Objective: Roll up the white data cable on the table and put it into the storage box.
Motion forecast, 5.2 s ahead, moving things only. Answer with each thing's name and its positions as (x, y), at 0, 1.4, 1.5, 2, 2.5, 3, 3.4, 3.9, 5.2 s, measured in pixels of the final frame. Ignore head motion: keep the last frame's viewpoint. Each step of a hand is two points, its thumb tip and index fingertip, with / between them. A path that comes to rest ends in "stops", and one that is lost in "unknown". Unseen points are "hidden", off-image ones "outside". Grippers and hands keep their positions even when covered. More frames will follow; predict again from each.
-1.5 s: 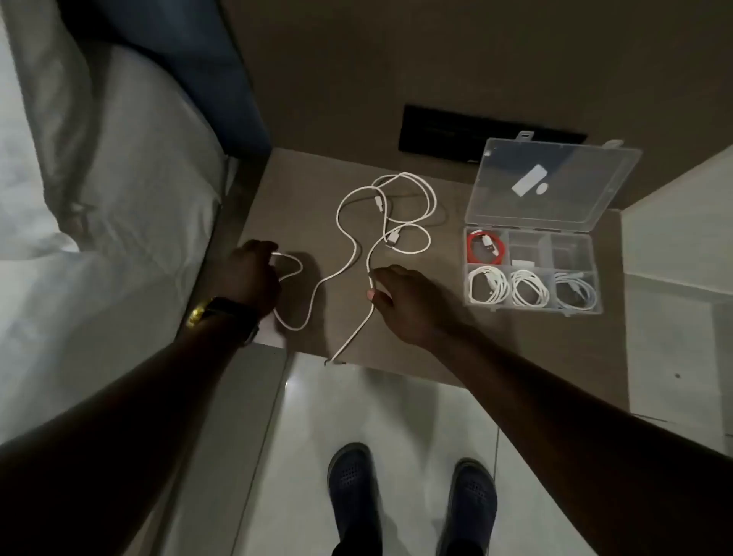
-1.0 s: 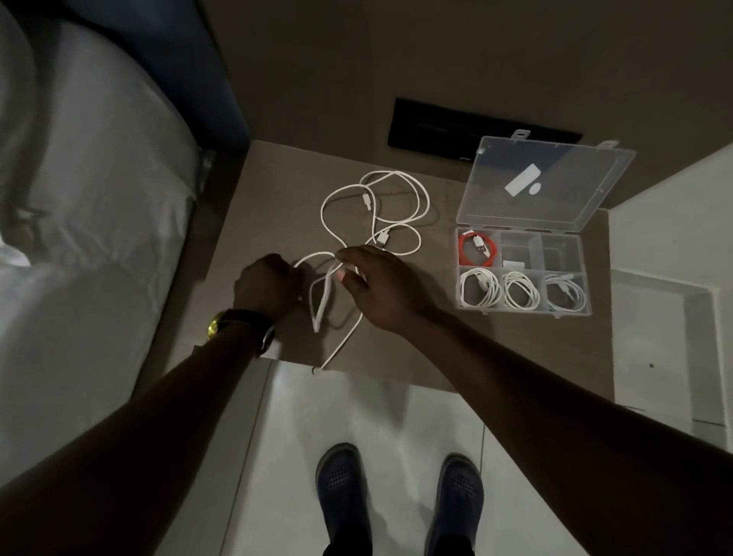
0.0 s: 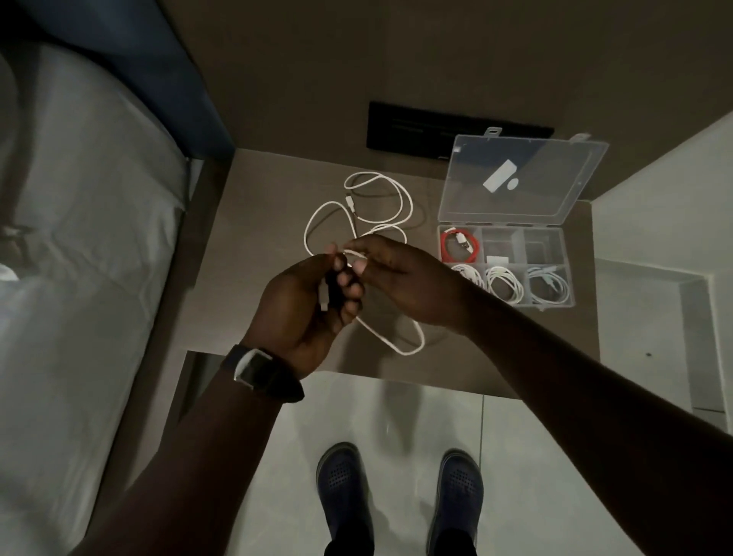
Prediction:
white data cable: (364, 319) (417, 276) (407, 266) (431, 306) (430, 302) (423, 301) (454, 328) (457, 321) (516, 293)
left hand: (337, 249)/(347, 266) (405, 278)/(429, 295) (404, 272)/(434, 286) (423, 302)/(465, 318) (415, 287)/(443, 309) (414, 288)/(435, 296) (469, 334)/(476, 343) (453, 315)/(475, 320) (497, 287)/(501, 286)
right hand: (358, 264)/(348, 262) (424, 241)/(438, 254) (428, 232)/(443, 251) (418, 256)/(436, 252) (444, 253)/(446, 264) (428, 349)/(440, 361) (475, 281)/(472, 283) (472, 304)/(471, 297) (536, 293)/(516, 270)

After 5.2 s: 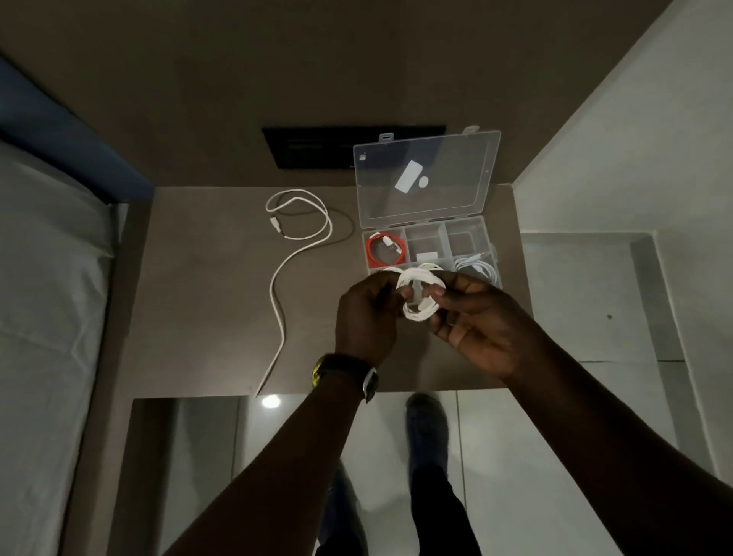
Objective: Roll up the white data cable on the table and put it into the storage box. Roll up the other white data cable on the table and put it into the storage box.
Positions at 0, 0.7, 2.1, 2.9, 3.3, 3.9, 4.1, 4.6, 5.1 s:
white data cable: (419, 293) (433, 240) (420, 248) stops
white data cable: (295, 250) (295, 250) (295, 250) (285, 258) (263, 230) (301, 272) (305, 241) (297, 280) (318, 240)
left hand: (405, 290)/(411, 287) (416, 242)/(423, 228) (383, 265)/(388, 254) (264, 289)/(272, 283) (270, 247)/(276, 243) (272, 229)/(289, 225) (302, 241)/(327, 245) (266, 234)/(290, 230) (285, 221)/(283, 215)
right hand: (431, 292)/(415, 271) (441, 241)/(439, 228) (425, 245)/(420, 243) (291, 231)/(284, 226) (285, 237)/(279, 239) (317, 276)/(315, 282) (313, 210)/(310, 211) (329, 296)/(330, 305) (347, 254)/(331, 255)

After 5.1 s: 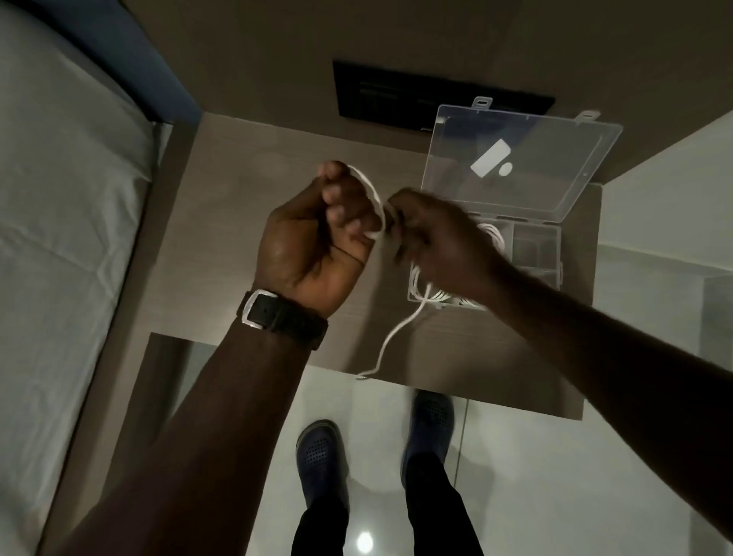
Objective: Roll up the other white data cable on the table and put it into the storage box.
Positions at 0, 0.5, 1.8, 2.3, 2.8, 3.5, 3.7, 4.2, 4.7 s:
white data cable: (377, 212) (382, 243) (425, 239) (443, 277) (462, 298) (458, 263) (473, 269) (552, 248) (542, 250)
left hand: (345, 182)/(347, 175) (368, 215)/(386, 225) (402, 207)/(426, 211) (441, 269)/(456, 296) (464, 289)/(472, 298) (441, 249)/(451, 263) (450, 252)/(454, 264) (531, 254)/(527, 243) (515, 243)/(526, 225)
right hand: (404, 234)/(386, 231) (401, 244)/(408, 261) (432, 260)/(413, 265) (455, 289)/(453, 287) (455, 251)/(444, 256) (450, 274)/(453, 261) (483, 266)/(479, 249) (569, 248)/(570, 231) (556, 247)/(547, 234)

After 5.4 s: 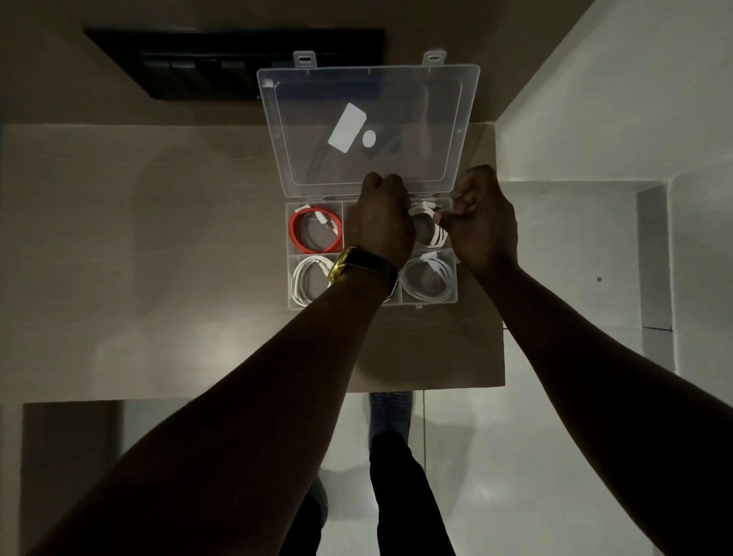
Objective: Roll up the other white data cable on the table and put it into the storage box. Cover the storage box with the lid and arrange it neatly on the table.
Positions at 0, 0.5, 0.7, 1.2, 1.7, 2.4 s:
clear plastic storage box with hinged lid: (371, 235) (371, 235) (369, 239) (367, 252) stops
left hand: (396, 206)/(399, 198) (371, 193)/(372, 191) (277, 185)/(262, 169) (263, 251)/(266, 230) (332, 314)/(299, 261) (328, 309)/(300, 259)
right hand: (437, 218)/(454, 195) (444, 185)/(464, 154) (472, 134)/(465, 115) (476, 247)/(469, 230) (421, 306)/(450, 254) (433, 291)/(448, 254)

